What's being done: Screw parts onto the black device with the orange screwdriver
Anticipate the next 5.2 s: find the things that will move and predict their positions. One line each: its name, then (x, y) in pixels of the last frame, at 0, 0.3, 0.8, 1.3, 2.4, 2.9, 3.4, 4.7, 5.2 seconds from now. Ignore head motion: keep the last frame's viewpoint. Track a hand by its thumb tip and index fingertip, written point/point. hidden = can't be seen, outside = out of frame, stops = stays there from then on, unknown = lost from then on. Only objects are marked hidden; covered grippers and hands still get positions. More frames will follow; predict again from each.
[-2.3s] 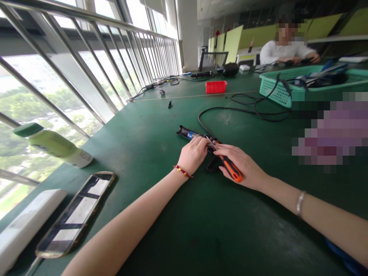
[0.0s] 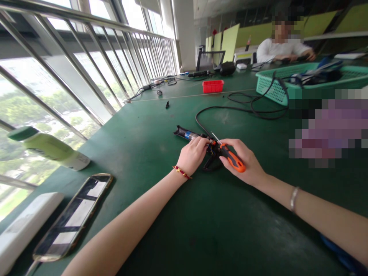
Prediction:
orange screwdriver: (230, 156) (229, 157) (231, 157) (234, 162) (234, 165) (233, 166) (233, 164) (237, 164) (237, 161)
left hand: (206, 147)/(209, 145) (208, 147)/(209, 147) (198, 147)/(201, 133) (196, 144)/(195, 133) (197, 145)/(194, 137) (197, 145)/(194, 137) (197, 145)/(194, 137) (199, 147)/(197, 139) (199, 147)/(197, 138)
right hand: (223, 158)/(220, 144) (221, 159)/(218, 145) (222, 159)/(220, 149) (224, 161)/(221, 153) (224, 164)/(219, 159) (223, 165)/(219, 159) (221, 164)/(218, 157) (226, 161)/(227, 155) (227, 160)/(229, 151)

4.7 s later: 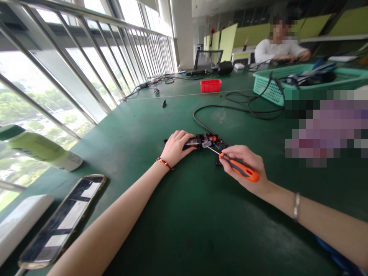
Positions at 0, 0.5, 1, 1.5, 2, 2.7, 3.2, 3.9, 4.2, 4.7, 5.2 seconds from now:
right hand: (223, 162)/(224, 156) (224, 161)/(225, 152) (225, 161)/(227, 148) (223, 161)/(226, 149) (225, 161)/(226, 147) (223, 161)/(225, 150) (225, 160)/(228, 145) (223, 161)/(225, 147) (221, 161)/(222, 152) stops

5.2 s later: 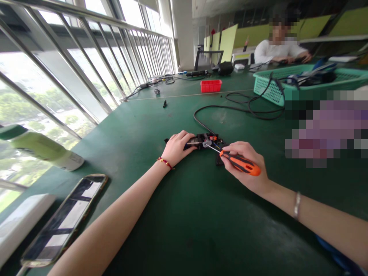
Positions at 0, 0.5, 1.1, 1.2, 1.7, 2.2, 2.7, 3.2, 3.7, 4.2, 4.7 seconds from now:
right hand: (224, 160)/(223, 152) (224, 160)/(224, 151) (223, 161)/(223, 149) (223, 163)/(224, 148) (223, 162)/(223, 155) (223, 160)/(227, 154) (224, 160)/(227, 160) (222, 160)/(226, 156) (223, 161)/(225, 158) (223, 158)/(229, 155) (223, 159)/(227, 154)

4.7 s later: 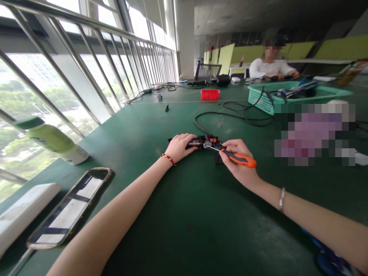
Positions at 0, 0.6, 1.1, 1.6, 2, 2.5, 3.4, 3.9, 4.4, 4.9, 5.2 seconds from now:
black corded device: (198, 141) (198, 142) (198, 142) (198, 142) (198, 142) (198, 142) (198, 141) (195, 142) (141, 135) (123, 135) (123, 135)
orange screwdriver: (235, 156) (233, 159) (235, 158) (233, 160) (233, 160) (232, 155) (230, 161) (220, 176) (219, 176) (219, 177) (220, 174)
left hand: (198, 148)/(197, 139) (198, 148)/(197, 139) (198, 147)/(197, 139) (198, 147)/(197, 139) (198, 148)/(197, 139) (198, 148)/(197, 139) (198, 148)/(197, 139) (195, 147)/(193, 136) (146, 138)/(140, 137) (123, 137)/(121, 131) (122, 135)/(123, 130)
right hand: (221, 154)/(224, 149) (221, 156)/(223, 155) (223, 154)/(226, 156) (221, 157)/(223, 154) (221, 157)/(224, 158) (222, 155)/(226, 148) (220, 159)/(220, 149) (211, 171)/(207, 170) (213, 173)/(207, 172) (212, 174)/(207, 172) (212, 169)/(210, 171)

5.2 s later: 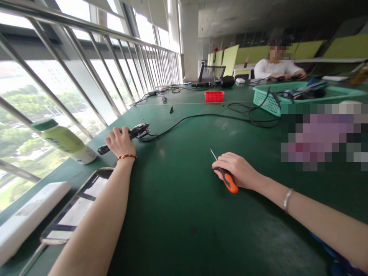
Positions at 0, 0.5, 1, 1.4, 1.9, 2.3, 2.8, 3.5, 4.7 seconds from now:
black corded device: (129, 136) (129, 134) (171, 134) (201, 142) (197, 143) (197, 143) (197, 143) (197, 143) (202, 148)
orange screwdriver: (225, 176) (234, 162) (249, 152) (260, 139) (255, 132) (250, 127) (249, 133) (232, 123) (227, 156)
small black screw: hidden hidden hidden (153, 140) (153, 140) (153, 140) (157, 137) (163, 132) hidden
left hand: (129, 136)/(130, 132) (128, 136)/(129, 130) (170, 138)/(172, 129) (202, 147)/(202, 137) (155, 133)/(163, 128) (145, 143)/(156, 138) (152, 146)/(154, 149) (163, 133)/(163, 134) (200, 150)/(203, 149)
right hand: (217, 171)/(215, 172) (225, 157)/(225, 162) (235, 146)/(240, 157) (245, 133)/(248, 144) (245, 125)/(252, 139) (236, 128)/(248, 133) (243, 141)/(246, 134) (228, 131)/(231, 129) (222, 150)/(220, 153)

